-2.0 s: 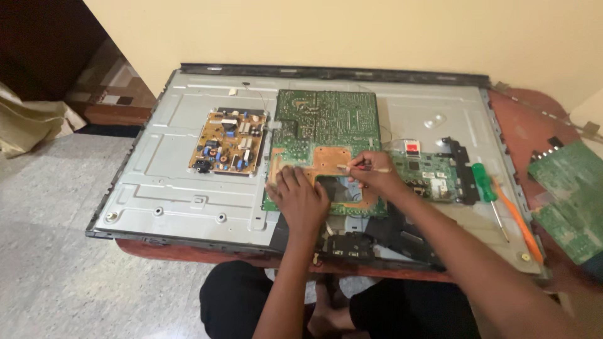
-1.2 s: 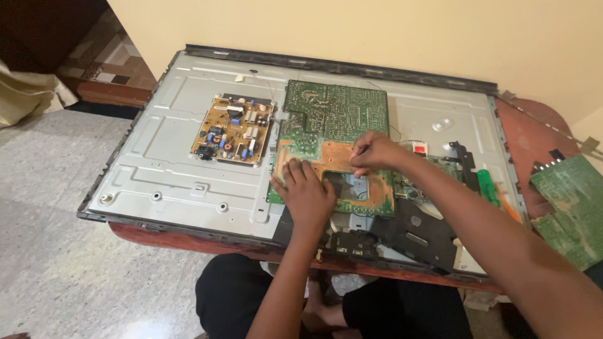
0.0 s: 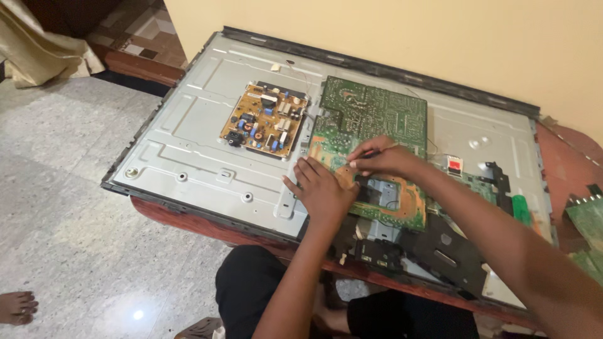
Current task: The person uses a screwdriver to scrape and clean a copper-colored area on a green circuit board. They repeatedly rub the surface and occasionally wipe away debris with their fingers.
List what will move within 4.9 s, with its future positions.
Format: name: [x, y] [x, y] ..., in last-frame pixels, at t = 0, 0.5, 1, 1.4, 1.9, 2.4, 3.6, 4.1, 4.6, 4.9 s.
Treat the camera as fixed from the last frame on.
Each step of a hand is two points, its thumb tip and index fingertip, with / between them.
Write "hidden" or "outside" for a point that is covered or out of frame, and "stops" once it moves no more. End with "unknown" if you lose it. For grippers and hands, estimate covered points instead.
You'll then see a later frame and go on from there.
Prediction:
small red and black screwdriver: [368, 154] [358, 151] [392, 164] [409, 156] [409, 167] [405, 168] [403, 170] [347, 152] [328, 143] [334, 140]
left hand: [357, 186]/[306, 157] [361, 183]/[309, 156] [358, 187]/[307, 158] [362, 184]/[310, 158] [363, 191]/[312, 163] [337, 256]/[316, 176] [309, 186]/[299, 182] [324, 199]/[296, 198] [329, 202]/[301, 201] [328, 202]/[300, 201]
right hand: [355, 164]/[350, 160] [351, 167]/[350, 162] [384, 180]/[394, 168] [392, 164]/[392, 160] [393, 163]/[393, 155] [392, 166]/[394, 162] [389, 168]/[389, 165] [335, 168]/[336, 163] [325, 164]/[329, 154] [329, 160]/[332, 154]

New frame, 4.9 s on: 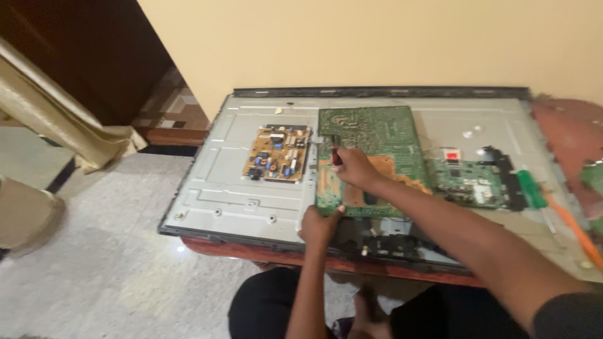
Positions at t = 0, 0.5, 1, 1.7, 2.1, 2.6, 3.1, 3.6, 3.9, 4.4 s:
small red and black screwdriver: [335, 156] [339, 160] [339, 165] [336, 163] [339, 170] [330, 145] [331, 170] [342, 144] [391, 167] [395, 165]
left hand: [343, 210]/[321, 216] [348, 207]/[323, 212] [351, 206]/[325, 211] [347, 208]/[323, 210] [347, 209]/[324, 209] [349, 208]/[324, 213] [350, 207]/[325, 208] [343, 204]/[314, 204] [313, 188]/[311, 187] [320, 182]/[321, 201]
right hand: [336, 174]/[337, 168] [339, 176]/[340, 171] [337, 180]/[337, 175] [339, 181]/[339, 174] [335, 175]/[334, 173] [331, 167]/[333, 160] [329, 173]/[327, 168] [334, 161]/[337, 162] [376, 166]/[377, 165] [384, 164]/[382, 159]

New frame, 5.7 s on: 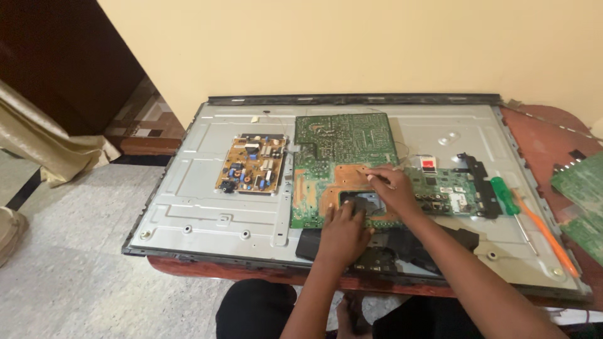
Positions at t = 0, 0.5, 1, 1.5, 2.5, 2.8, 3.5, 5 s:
small red and black screwdriver: [379, 178] [378, 178] [379, 177] [382, 174] [385, 174] [378, 174] [344, 147] [344, 151]
left hand: [372, 231]/[363, 212] [363, 232]/[362, 209] [362, 232]/[362, 208] [361, 233]/[362, 207] [362, 232]/[362, 208] [363, 230]/[361, 206] [387, 232]/[360, 212] [386, 247]/[362, 212]
right hand: [371, 179]/[367, 172] [371, 179]/[366, 170] [369, 178]/[366, 169] [385, 170]/[379, 164] [376, 173]/[373, 170] [367, 172]/[365, 173] [338, 162]/[346, 154] [347, 164]/[351, 159]

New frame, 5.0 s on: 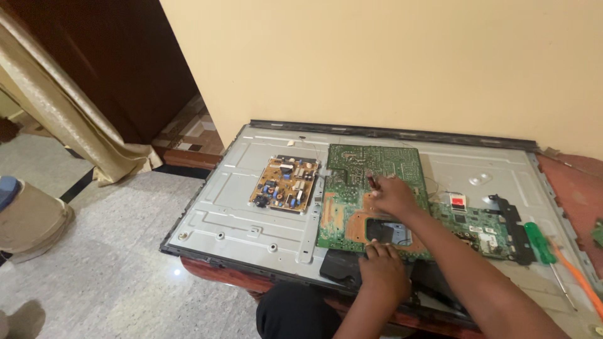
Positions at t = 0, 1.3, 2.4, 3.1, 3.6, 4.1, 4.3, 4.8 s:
small red and black screwdriver: [372, 183] [388, 220] [416, 200] [418, 192] [384, 193] [364, 192] [347, 192] [366, 191]
left hand: [407, 284]/[385, 244] [289, 280]/[259, 261] [301, 283]/[283, 260] [409, 262]/[400, 236] stops
right hand: [374, 195]/[378, 191] [379, 226]/[378, 216] [401, 208]/[406, 203] [402, 205]/[411, 199] [379, 209]/[385, 200] [362, 206]/[362, 200] [347, 206]/[350, 197] [360, 209]/[365, 198]

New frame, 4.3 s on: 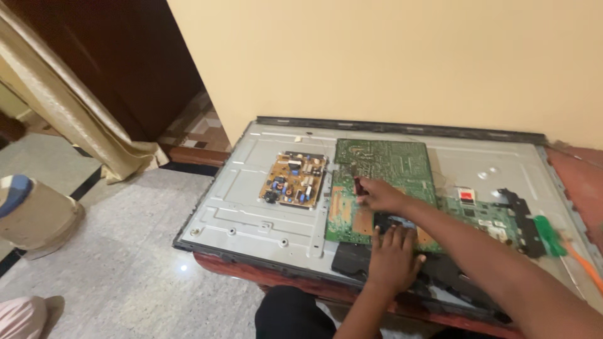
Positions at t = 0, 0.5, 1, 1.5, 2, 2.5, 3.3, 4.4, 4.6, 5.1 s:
small red and black screwdriver: [358, 186] [378, 185] [396, 175] [396, 178] [397, 184] [380, 181] [406, 159] [419, 208] stops
left hand: [423, 255]/[410, 227] [422, 257]/[410, 230] [420, 257]/[408, 233] [418, 257]/[408, 229] [416, 261]/[410, 229] [420, 261]/[411, 229] [418, 262]/[411, 229] [373, 226]/[367, 209] stops
right hand: [358, 200]/[361, 191] [372, 203]/[377, 191] [393, 191]/[398, 184] [394, 192]/[395, 184] [389, 197]/[394, 190] [374, 194]/[376, 188] [392, 169]/[397, 173] [405, 205]/[406, 202] [408, 207]/[408, 205] [404, 205]/[404, 202]

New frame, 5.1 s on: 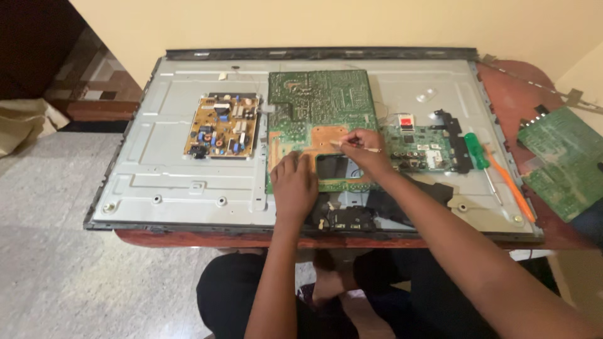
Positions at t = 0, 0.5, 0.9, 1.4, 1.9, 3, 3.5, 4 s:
left hand: [312, 174]/[305, 156] [310, 172]/[304, 154] [308, 173]/[302, 155] [309, 175]/[305, 157] [309, 175]/[304, 157] [331, 172]/[339, 147] [309, 168]/[304, 148] [309, 175]/[304, 156]
right hand: [343, 147]/[343, 143] [337, 145]/[338, 144] [333, 146]/[335, 145] [336, 149]/[337, 147] [328, 160]/[328, 151] [321, 169]/[320, 134] [326, 160]/[326, 147] [331, 162]/[330, 155]

